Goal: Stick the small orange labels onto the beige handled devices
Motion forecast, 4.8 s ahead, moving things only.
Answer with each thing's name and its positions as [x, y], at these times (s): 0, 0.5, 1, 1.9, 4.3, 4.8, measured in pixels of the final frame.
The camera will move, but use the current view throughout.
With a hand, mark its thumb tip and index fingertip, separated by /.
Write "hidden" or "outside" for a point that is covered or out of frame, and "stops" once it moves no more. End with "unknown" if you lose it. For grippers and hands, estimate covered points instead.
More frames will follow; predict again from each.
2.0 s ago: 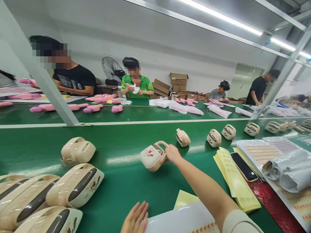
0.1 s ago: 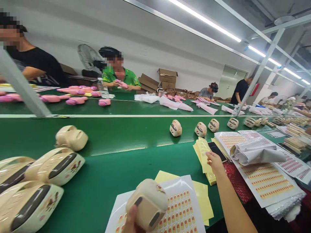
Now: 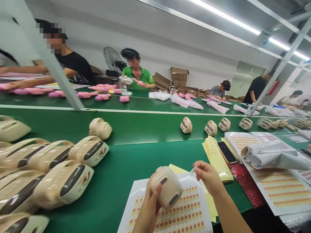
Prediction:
beige handled device: [166, 187] [169, 188] [167, 186] [154, 188] [113, 156] [113, 156]
left hand: [156, 181]/[155, 173] [161, 178]/[160, 171] [157, 177]/[161, 172] [150, 170]/[152, 175] unknown
right hand: [192, 166]/[194, 169] [173, 182]/[176, 185] [186, 169]/[185, 168] [163, 166]/[164, 151] [218, 149]/[218, 149] [215, 150]/[217, 150]

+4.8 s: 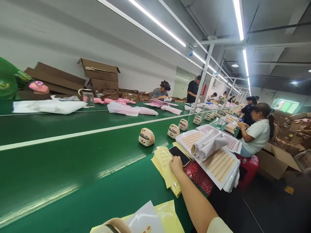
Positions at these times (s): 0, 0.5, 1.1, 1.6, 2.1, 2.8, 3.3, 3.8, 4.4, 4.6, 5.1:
white sheet of orange labels: [145, 223] [145, 223] [145, 223] [145, 223] [145, 223] [145, 223] [145, 223] outside outside stops
right hand: [169, 159]/[171, 156] [148, 182]/[152, 185] outside outside [86, 222]/[83, 205] outside [162, 160]/[163, 164] [152, 208]/[147, 205] outside outside outside

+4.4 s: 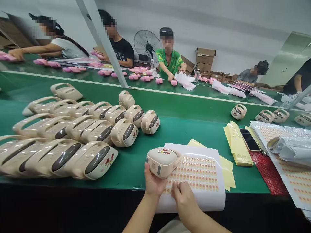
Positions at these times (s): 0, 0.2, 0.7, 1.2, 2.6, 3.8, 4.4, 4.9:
beige handled device: [164, 161] [164, 160] [170, 170] [171, 171] [186, 184] [186, 127] stops
left hand: [146, 161]/[155, 151] [149, 160]/[157, 150] [158, 169]/[167, 158] [157, 173]/[167, 160] [180, 203]/[182, 168] [171, 140]/[169, 131] [174, 132]/[174, 127] [175, 133]/[176, 130]
right hand: [174, 191]/[168, 187] [175, 191]/[173, 197] [180, 170]/[183, 176] [185, 170]/[183, 179] [192, 178]/[192, 175] [189, 117]/[192, 118] [191, 122]/[193, 127] [192, 119]/[194, 126]

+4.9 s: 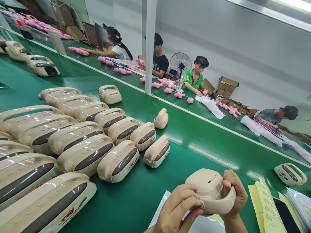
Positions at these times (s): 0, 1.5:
beige handled device: [209, 190] [201, 190]
left hand: [195, 206]/[199, 202] [193, 196]/[195, 189]
right hand: [222, 180]/[223, 191] [216, 171]/[217, 184]

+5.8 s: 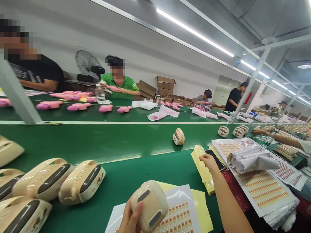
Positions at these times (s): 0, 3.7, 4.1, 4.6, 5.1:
beige handled device: hidden hidden [136, 215] [140, 214] [106, 220]
small yellow label sheet: hidden [177, 172] [171, 174] stops
right hand: [197, 155]/[198, 157] [180, 170]/[180, 159] [176, 177]/[175, 163] [170, 161]/[171, 161] outside

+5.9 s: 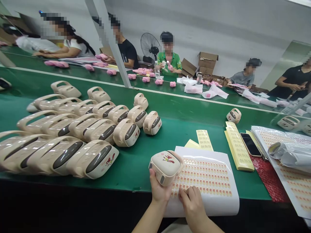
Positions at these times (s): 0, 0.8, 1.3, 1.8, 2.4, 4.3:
beige handled device: [166, 166] [176, 172] [177, 173] [178, 173] [187, 186] [211, 113]
left hand: [149, 168]/[159, 157] [165, 172]/[173, 165] [166, 172]/[175, 164] [169, 171]/[174, 164] [179, 210]/[181, 169] [146, 134]/[140, 123]
right hand: [184, 195]/[178, 194] [189, 174]/[188, 183] [191, 173]/[188, 182] [186, 169]/[194, 160] [193, 174]/[192, 164] [211, 108]/[211, 109]

